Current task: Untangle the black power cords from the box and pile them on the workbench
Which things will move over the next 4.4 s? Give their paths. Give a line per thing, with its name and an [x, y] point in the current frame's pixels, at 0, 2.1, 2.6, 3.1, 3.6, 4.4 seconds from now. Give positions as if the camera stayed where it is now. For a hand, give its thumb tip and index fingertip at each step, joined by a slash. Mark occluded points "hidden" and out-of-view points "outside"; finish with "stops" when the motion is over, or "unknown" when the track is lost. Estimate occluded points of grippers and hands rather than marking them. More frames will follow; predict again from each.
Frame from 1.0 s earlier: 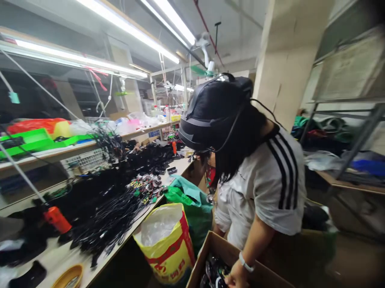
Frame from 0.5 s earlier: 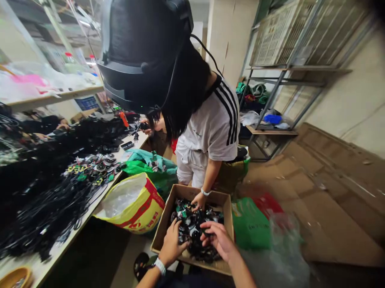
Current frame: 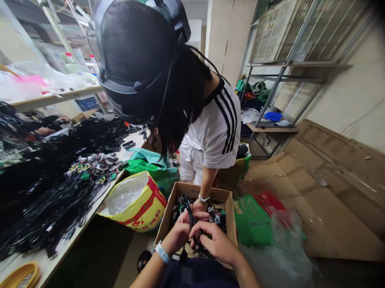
bundle of black power cords: [190, 218] hidden hidden [178, 190] [185, 180] [171, 168]
right hand: [197, 238]/[189, 240] [189, 224]/[190, 227] [184, 168]/[180, 178] [197, 177]/[193, 170] [197, 194]/[195, 178] [214, 205]/[217, 209]

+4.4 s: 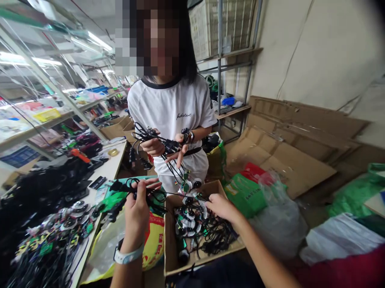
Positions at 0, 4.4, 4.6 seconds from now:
bundle of black power cords: [143, 194] hidden [147, 224]
right hand: [205, 205]/[209, 207] [217, 217]/[214, 219] [205, 205]/[203, 206]

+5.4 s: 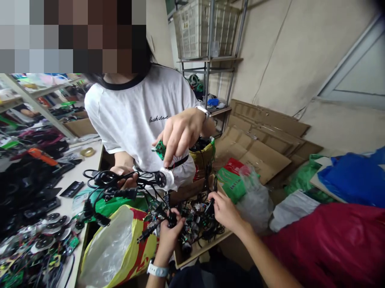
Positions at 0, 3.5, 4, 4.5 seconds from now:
bundle of black power cords: [166, 218] [173, 231] [195, 227] [204, 221]
left hand: [184, 217]/[178, 217] [184, 219]/[181, 239] [206, 219]/[198, 228] [212, 214]/[205, 225]

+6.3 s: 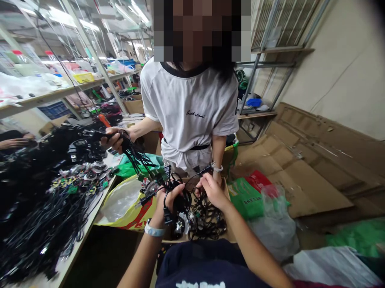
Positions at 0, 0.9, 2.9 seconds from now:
bundle of black power cords: [169, 194] [154, 196] [167, 181]
black power cord with plug: [202, 176] [225, 194] [291, 172]
left hand: [181, 185]/[180, 188] [150, 190]/[159, 179] [182, 178]/[180, 176]
right hand: [201, 177]/[202, 184] [232, 188]/[222, 188] [276, 164]/[279, 175]

